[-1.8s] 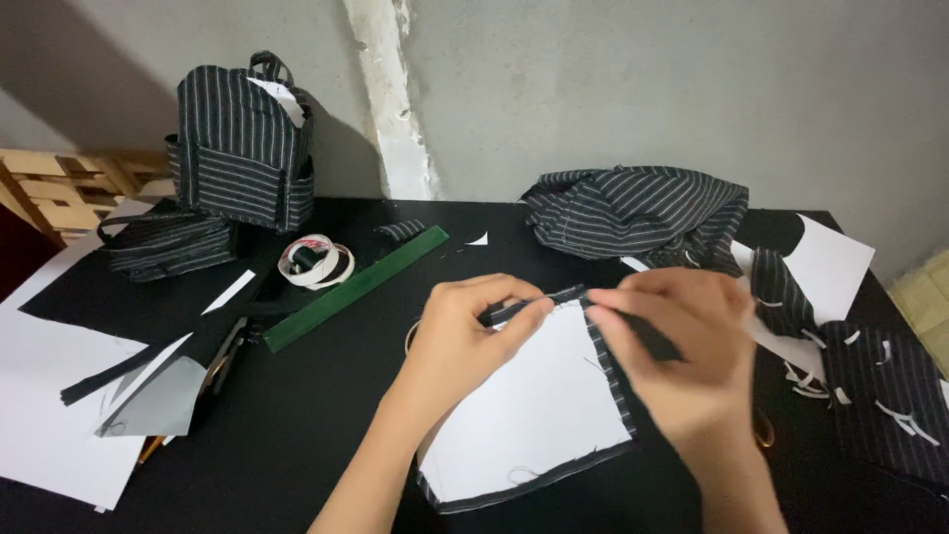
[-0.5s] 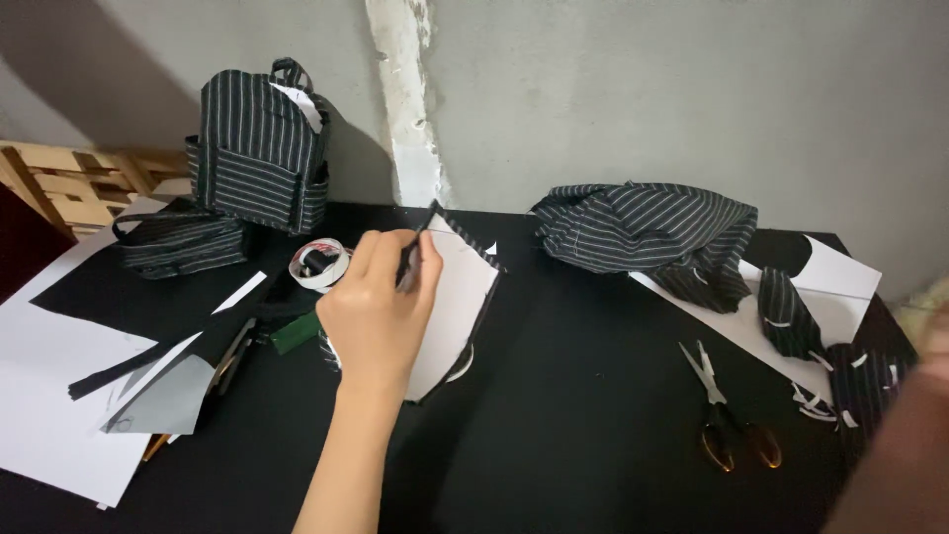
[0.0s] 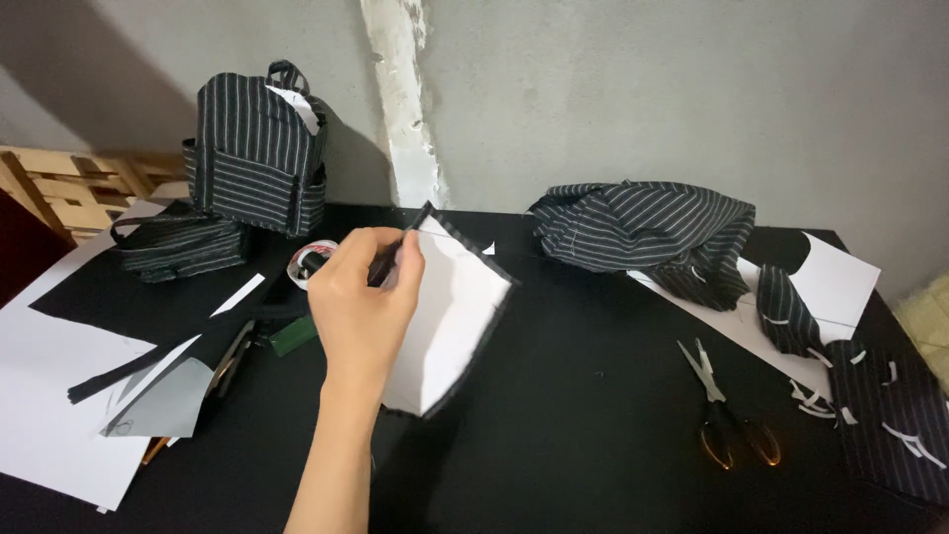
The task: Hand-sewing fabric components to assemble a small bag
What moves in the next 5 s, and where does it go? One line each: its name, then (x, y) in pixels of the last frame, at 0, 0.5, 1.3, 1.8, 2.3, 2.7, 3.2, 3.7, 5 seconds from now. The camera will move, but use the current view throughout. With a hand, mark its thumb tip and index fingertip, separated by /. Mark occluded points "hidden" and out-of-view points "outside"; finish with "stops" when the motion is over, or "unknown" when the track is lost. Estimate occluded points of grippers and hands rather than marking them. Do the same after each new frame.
pinstriped fabric panel with white lining: (437, 314) (561, 421) (554, 430) (558, 410) (606, 327) (580, 370) (605, 376) (563, 403) (476, 347)
sewing needle with black thread: hidden (644, 393) (581, 338) (583, 336) (594, 345) (581, 341) (592, 324) (601, 349) hidden
left hand: (409, 236)/(407, 246) (558, 328)/(547, 340) (571, 340)/(556, 352) (570, 338)/(561, 345) (577, 347)/(577, 353) (569, 328)/(562, 328) (599, 355)/(595, 344) (587, 356)/(594, 366) (490, 306)/(490, 313)

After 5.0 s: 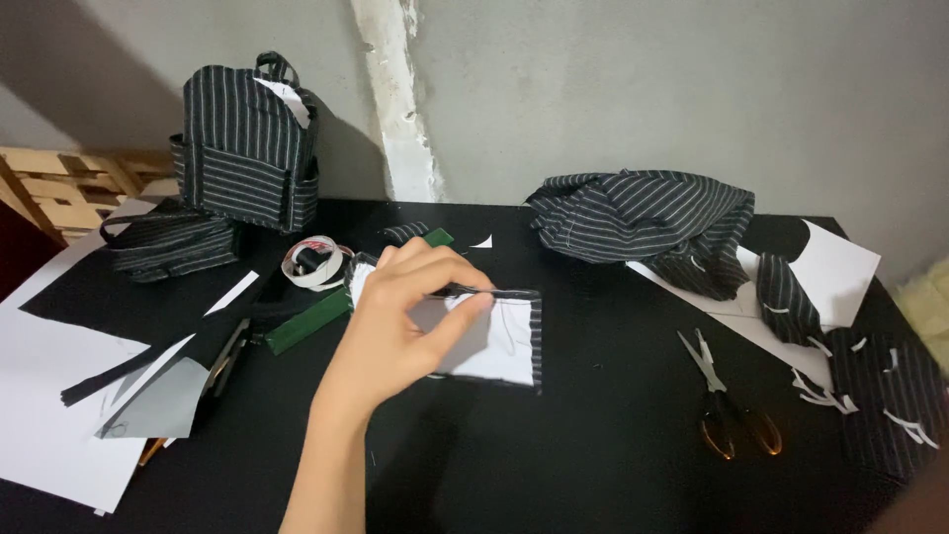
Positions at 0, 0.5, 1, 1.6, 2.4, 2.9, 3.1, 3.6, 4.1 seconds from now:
pinstriped fabric panel with white lining: (474, 341) (455, 384) (519, 395) (534, 333) (516, 335) (550, 343) (557, 347) (439, 308) (548, 395)
sewing needle with black thread: hidden hidden hidden (628, 373) (620, 388) (622, 382) (615, 374) (607, 379) (626, 384)
left hand: (488, 299)/(488, 307) (478, 322)/(477, 325) (535, 348)/(540, 352) (591, 370)/(592, 370) (593, 376)/(600, 380) (590, 385)/(604, 373) (567, 392)/(603, 364) (587, 366)/(597, 364) (607, 389)/(597, 387)

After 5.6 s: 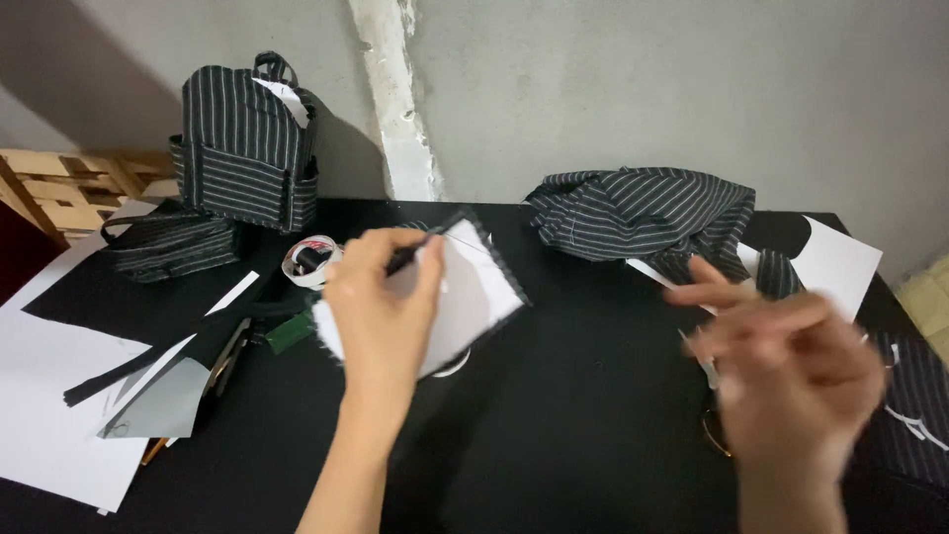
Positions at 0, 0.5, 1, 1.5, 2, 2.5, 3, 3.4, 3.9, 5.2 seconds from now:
pinstriped fabric panel with white lining: (452, 297) (369, 270) (515, 338) (563, 398) (563, 388) (564, 385) (442, 337) (543, 352) (555, 350) (503, 408)
sewing needle with black thread: (687, 341) (652, 338) (619, 335) (585, 332) (586, 327) (587, 328) (599, 330) (591, 323) (590, 312) hidden
left hand: (433, 244)/(429, 245) (340, 224)/(335, 231) (485, 273)/(480, 263) (574, 331)/(568, 325) (575, 329)/(573, 321) (574, 330)/(576, 326) (589, 339)/(597, 344) (584, 324)/(583, 330) (592, 333)/(591, 337) (514, 345)/(517, 344)

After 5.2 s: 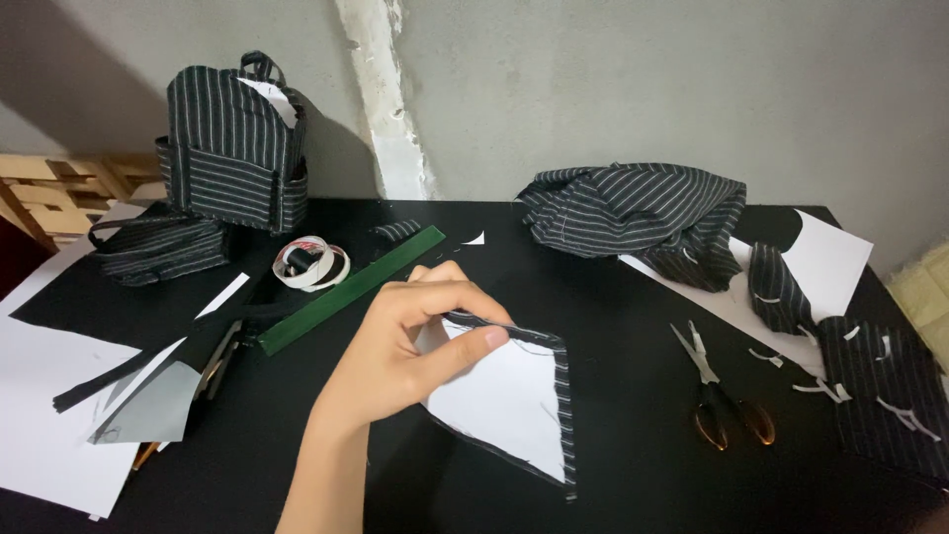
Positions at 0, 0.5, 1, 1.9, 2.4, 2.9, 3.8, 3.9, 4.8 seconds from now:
pinstriped fabric panel with white lining: (497, 400) (518, 399) (413, 296) (505, 354) (504, 351) (541, 366) (430, 317) (427, 315) (541, 417)
sewing needle with black thread: hidden hidden hidden (623, 421) (622, 422) (622, 420) (613, 411) (614, 411) (573, 338)
left hand: (507, 337)/(511, 337) (522, 355)/(529, 362) (547, 354)/(568, 370) (582, 426)/(600, 420) (585, 426)/(599, 420) (557, 413)/(603, 404) (596, 411)/(587, 419) (596, 405)/(582, 416) (557, 341)/(560, 344)

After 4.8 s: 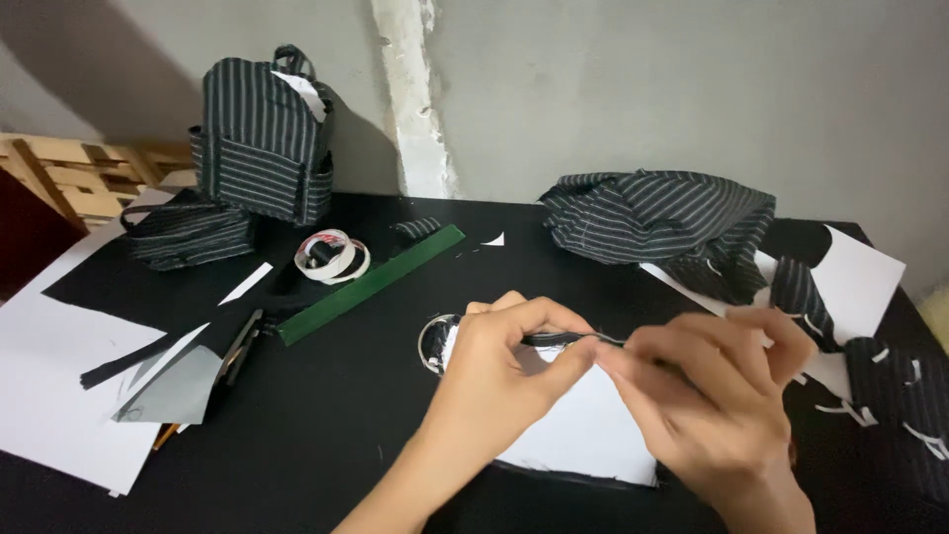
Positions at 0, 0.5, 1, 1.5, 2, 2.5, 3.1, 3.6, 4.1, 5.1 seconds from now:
pinstriped fabric panel with white lining: (571, 418) (380, 267) (473, 298) (574, 388) (574, 388) (576, 385) (579, 374) (552, 357) (441, 330) (570, 356)
left hand: (590, 343)/(592, 346) (361, 216)/(354, 214) (459, 246)/(448, 232) (588, 329)/(585, 322) (587, 331)/(582, 325) (590, 332)/(585, 327) (593, 332)/(592, 327) (594, 326)/(599, 340) (595, 331)/(610, 347) (604, 332)/(611, 333)

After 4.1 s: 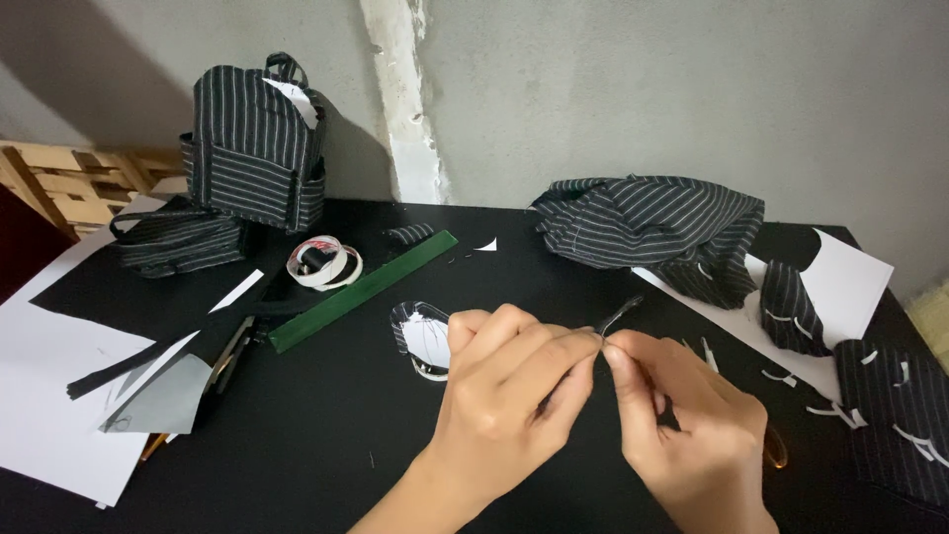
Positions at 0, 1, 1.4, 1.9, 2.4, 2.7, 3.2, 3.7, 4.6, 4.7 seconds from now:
pinstriped fabric panel with white lining: (430, 338) (556, 363) (584, 344) (594, 337) (427, 331) (536, 358) (572, 400) (578, 405) (594, 416) (594, 414)
sewing needle with black thread: (602, 338) (603, 342) (595, 340) (597, 334) (597, 332) (584, 327) (628, 382) (632, 389) (646, 407) (645, 409)
left hand: (581, 339)/(596, 354) (590, 339)/(597, 340) (570, 329)/(585, 329) (573, 334)/(587, 337) (577, 339)/(592, 342) (577, 337)/(576, 346) (616, 381)/(609, 383) (620, 385)/(613, 389) (641, 441)/(627, 400) (640, 440)/(623, 400)
right hand: (625, 350)/(616, 355) (617, 355)/(620, 350) (610, 359)/(620, 401) (619, 356)/(623, 399) (610, 362)/(618, 380) (763, 332)/(661, 339) (661, 347)/(651, 379) (644, 370)/(634, 388) (647, 371)/(648, 394) (647, 370)/(649, 395)

